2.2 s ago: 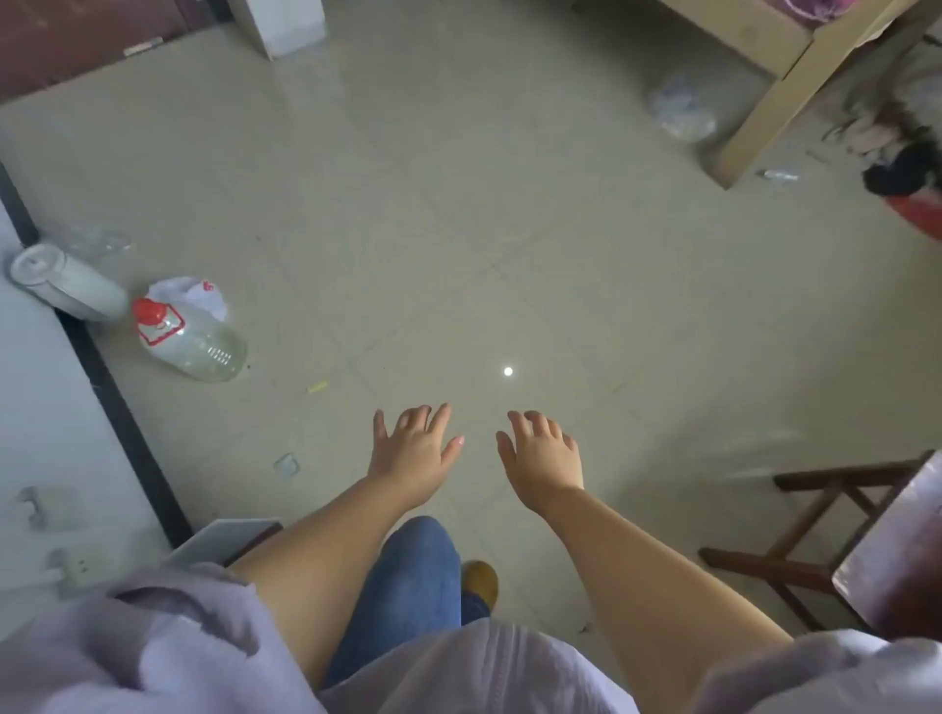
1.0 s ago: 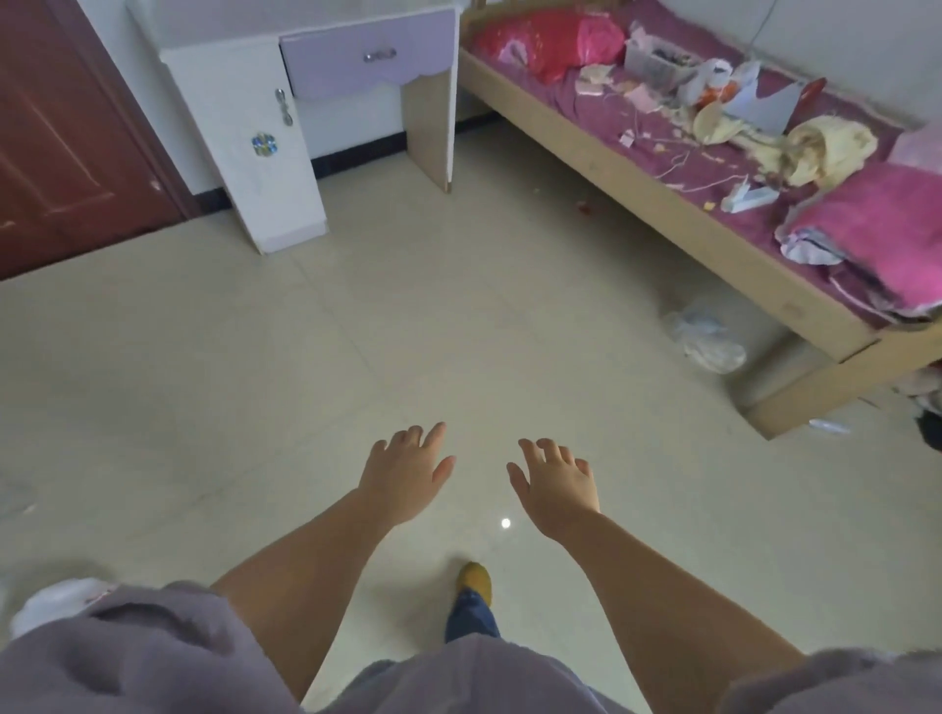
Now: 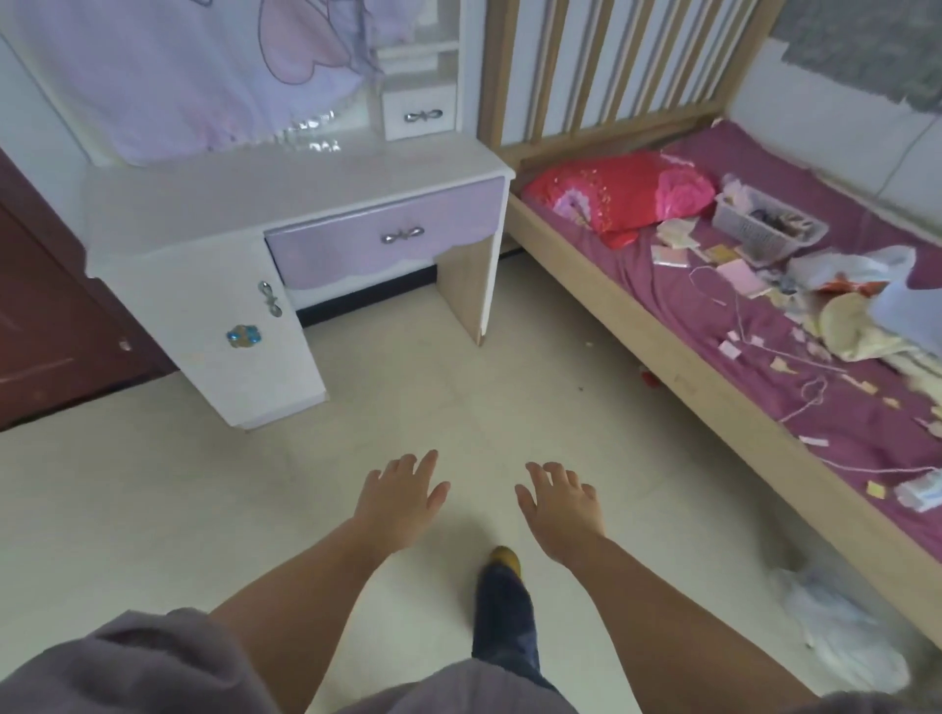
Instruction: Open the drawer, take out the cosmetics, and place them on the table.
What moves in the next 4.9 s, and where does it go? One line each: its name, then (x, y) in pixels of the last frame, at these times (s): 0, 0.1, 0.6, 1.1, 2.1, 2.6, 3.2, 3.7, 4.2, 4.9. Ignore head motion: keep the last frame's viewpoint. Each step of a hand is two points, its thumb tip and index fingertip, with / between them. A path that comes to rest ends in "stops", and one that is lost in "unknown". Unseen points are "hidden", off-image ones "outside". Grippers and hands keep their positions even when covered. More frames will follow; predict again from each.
purple-front drawer: (390, 236) (390, 236) (390, 236) (390, 236) (405, 243) (412, 260) (410, 248) (426, 198) stops
peach concealer wand: hidden hidden hidden hidden (441, 215) (441, 215) (441, 215) (441, 215) (454, 236) (418, 156)
silver makeup pen: hidden hidden hidden hidden (439, 199) (439, 199) (439, 199) (439, 199) (455, 212) (429, 145)
left hand: (444, 478)/(433, 444) (443, 425)/(430, 398) (416, 277)/(400, 277) (384, 225)/(376, 238) (406, 272)/(407, 275) unknown
right hand: (521, 482)/(528, 459) (519, 426)/(523, 411) (476, 277)/(480, 280) (428, 225)/(432, 237) (437, 260)/(434, 264) (444, 292)/(440, 291) (445, 283)/(448, 296) (456, 232)/(448, 233) (450, 236)/(448, 236) (418, 139)/(419, 142)

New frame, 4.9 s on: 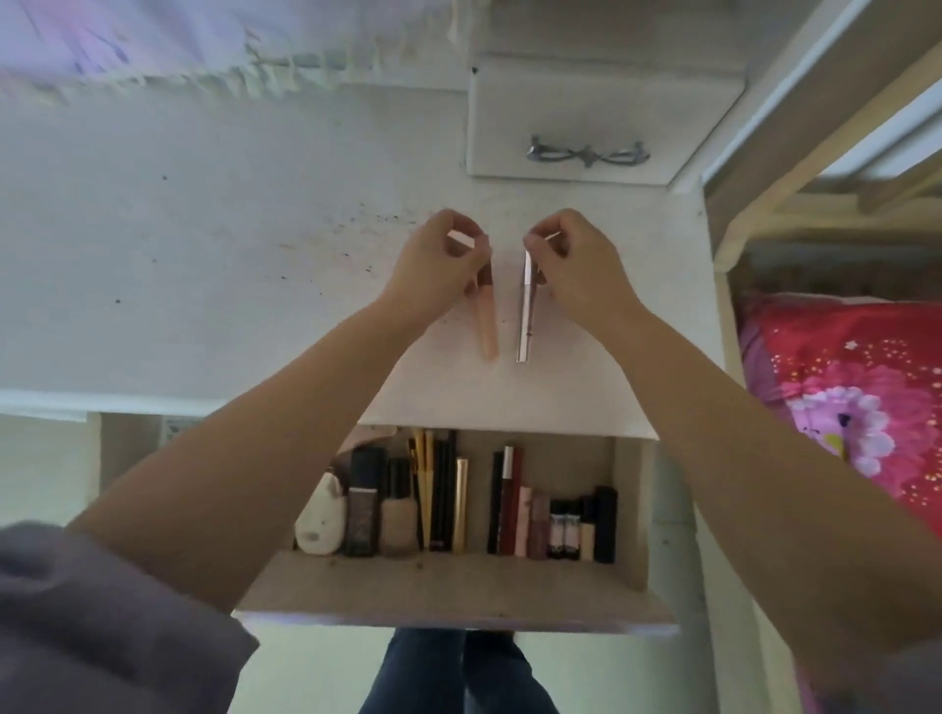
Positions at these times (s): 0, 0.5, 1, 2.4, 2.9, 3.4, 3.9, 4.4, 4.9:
peach concealer wand: (484, 312) (500, 274) stops
silver makeup pen: (525, 306) (509, 276) (518, 278) stops
gold mascara tube: (461, 504) (461, 504) (463, 494) (483, 278) (477, 272) stops
black eyeliner pen: (495, 502) (495, 502) (495, 502) (546, 287) (531, 279) stops
long black eyebrow pencil: hidden hidden hidden hidden hidden hidden hidden (412, 303) (468, 275)
dark red lip gloss with silver cap: (505, 499) (505, 499) (505, 499) (505, 499) (505, 499) (505, 499) (498, 498) (577, 299) (544, 268)
left hand: (487, 242)/(481, 239) (480, 247)/(484, 232) (453, 480)/(457, 443) (490, 208)/(477, 208) (424, 475)/(438, 471) (451, 447)/(442, 423) (431, 463)/(429, 486) (412, 225)/(407, 275) (443, 275)/(437, 302)
right hand: (527, 235)/(530, 238) (526, 239)/(529, 221) (517, 470)/(510, 438) (550, 218)/(550, 220) (516, 493)/(503, 470) (493, 473)/(493, 447) (485, 483)/(484, 461) (600, 228)/(592, 242) (576, 289)/(566, 294)

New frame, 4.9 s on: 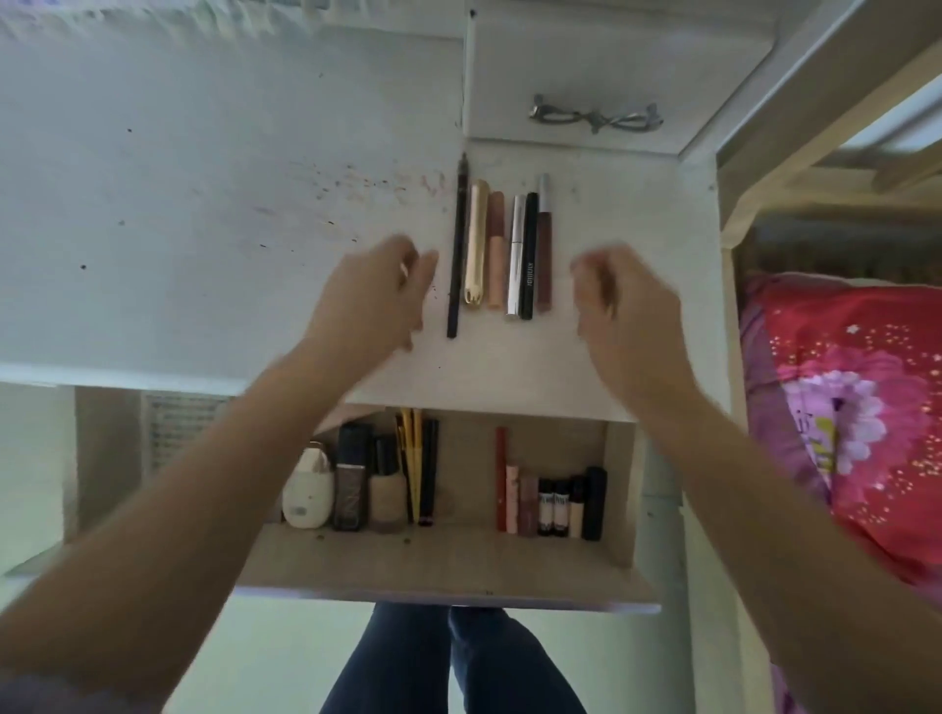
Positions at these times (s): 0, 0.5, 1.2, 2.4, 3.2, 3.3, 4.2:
short black makeup pencil: (430, 471) (441, 460) (411, 256) (458, 223) stops
red lip pencil: (500, 478) (497, 479) (603, 280) (554, 249) stops
slim black makeup pencil: hidden hidden (424, 483) (442, 445) (450, 226) stops
pink patterned lip tube: (512, 499) (512, 499) (512, 499) (510, 501) (571, 261) stops
left hand: (434, 251)/(427, 280) (434, 452)/(421, 425) (413, 216)/(396, 245) (429, 451)/(425, 444) (453, 182)/(429, 218) (450, 194)/(429, 228) (407, 440)/(388, 389)
right hand: (577, 270)/(566, 275) (494, 432)/(504, 437) (614, 211)/(612, 210) (504, 478)/(505, 466) (571, 201)/(581, 200) (584, 209)/(592, 202) (507, 499)/(507, 477)

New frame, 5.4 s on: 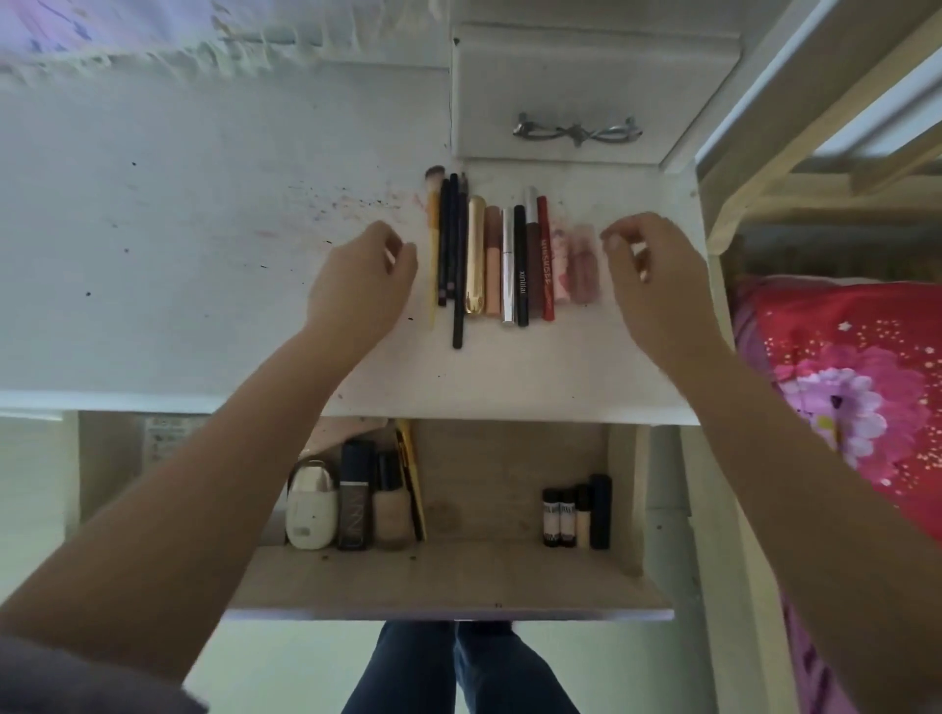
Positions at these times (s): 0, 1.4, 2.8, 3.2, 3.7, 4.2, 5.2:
yellow brush with peach bristles: (412, 471) (387, 491) (415, 251) stops
small pink tube with black ends: (551, 517) (586, 463) (604, 267) stops
small pink tube with black ends: (567, 517) (567, 517) (556, 515) (553, 516) (553, 520) (571, 496) (623, 266)
thin black-handled brush: (414, 493) (414, 493) (416, 496) (427, 509) (494, 535) (517, 535) (405, 236)
left hand: (409, 239)/(402, 256) (391, 489)/(391, 492) (410, 476)/(406, 472) (406, 471)/(380, 442) (436, 497)/(437, 485) (490, 523)/(496, 510) (378, 264)/(416, 189)
right hand: (615, 235)/(602, 236) (591, 425)/(588, 421) (554, 510)/(548, 488) (551, 510)/(543, 492) (548, 513)/(544, 492) (563, 488)/(566, 469) (629, 227)/(630, 224)

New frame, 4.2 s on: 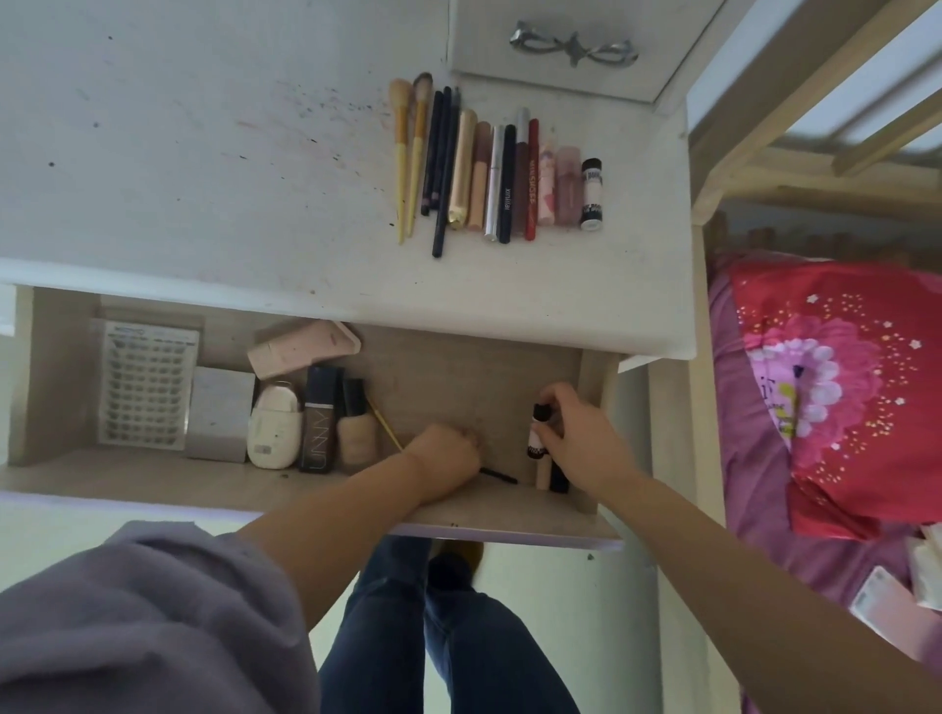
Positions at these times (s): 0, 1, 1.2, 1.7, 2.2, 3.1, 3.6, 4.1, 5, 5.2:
small pink tube with black ends: (539, 430) (608, 203) (607, 189) stops
thin black-handled brush: (483, 471) (393, 147) (366, 145) stops
thin yellow brush: (386, 428) (386, 428) (386, 428) (407, 456) (416, 371) (374, 134) (390, 150) stops
small beige concealer with black cap: (543, 474) (543, 474) (543, 474) (542, 467) (529, 422) (623, 217) (625, 206) stops
beige foundation bottle with black cap: (356, 428) (356, 428) (356, 428) (356, 428) (356, 428) (356, 428) (361, 421) (390, 424) outside outside
navy rectangular lipstick: (561, 478) (561, 478) (561, 478) (561, 478) (561, 478) (561, 478) (561, 478) (561, 464) (697, 194) (656, 217)
left hand: (457, 457)/(464, 448) (363, 173)/(408, 96) (347, 196)/(363, 162) (402, 437)/(415, 426) (408, 378)/(419, 390) (362, 188)/(359, 153) (350, 420)/(338, 426) (405, 436)/(381, 440) outside outside/(412, 3)
right hand: (532, 419)/(535, 402) (617, 159)/(619, 159) (622, 210)/(605, 204) (548, 455)/(537, 432) (535, 419)/(539, 414) (623, 182)/(634, 182) (558, 424)/(549, 415) (562, 437)/(553, 424) (719, 155)/(690, 156) (669, 170)/(643, 172)

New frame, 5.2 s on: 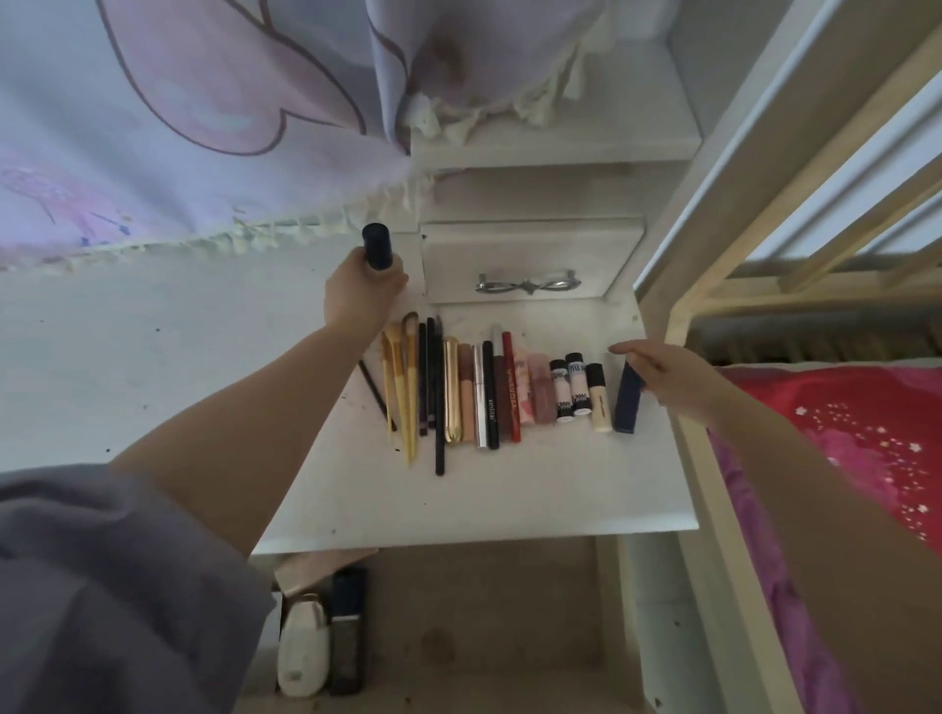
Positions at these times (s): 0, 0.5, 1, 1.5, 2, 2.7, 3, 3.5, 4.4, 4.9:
white oval bottle: (303, 646) (303, 646) (315, 636) (325, 634) (219, 536) (290, 264) (302, 271) stops
dark square foundation bottle: (346, 632) (346, 632) (346, 632) (350, 623) (272, 561) (332, 256) stops
silver rectangular compact: (266, 648) (266, 648) (266, 648) (266, 648) (266, 648) (266, 648) (266, 648) (261, 637) (212, 500) (295, 412)
flat pale pink tube: (319, 568) (319, 568) (319, 568) (319, 568) (319, 568) (319, 568) (319, 568) (314, 565) (311, 385) (295, 348)
left hand: (399, 265)/(394, 270) (307, 396)/(302, 378) (305, 637)/(296, 603) (322, 628)/(297, 598) (219, 544)/(226, 508) (287, 257)/(268, 239) (312, 287)/(290, 263) (232, 633)/(253, 585) (137, 475)/(156, 463) (242, 399)/(229, 392)
right hand: (630, 352)/(608, 350) (577, 433)/(550, 417) (372, 616)/(371, 629) (347, 599)/(382, 598) (288, 559)/(295, 535) (319, 264)/(349, 247) (311, 280)/(344, 228) (336, 569)/(320, 528) (319, 391)/(312, 370) (312, 334)/(304, 323)

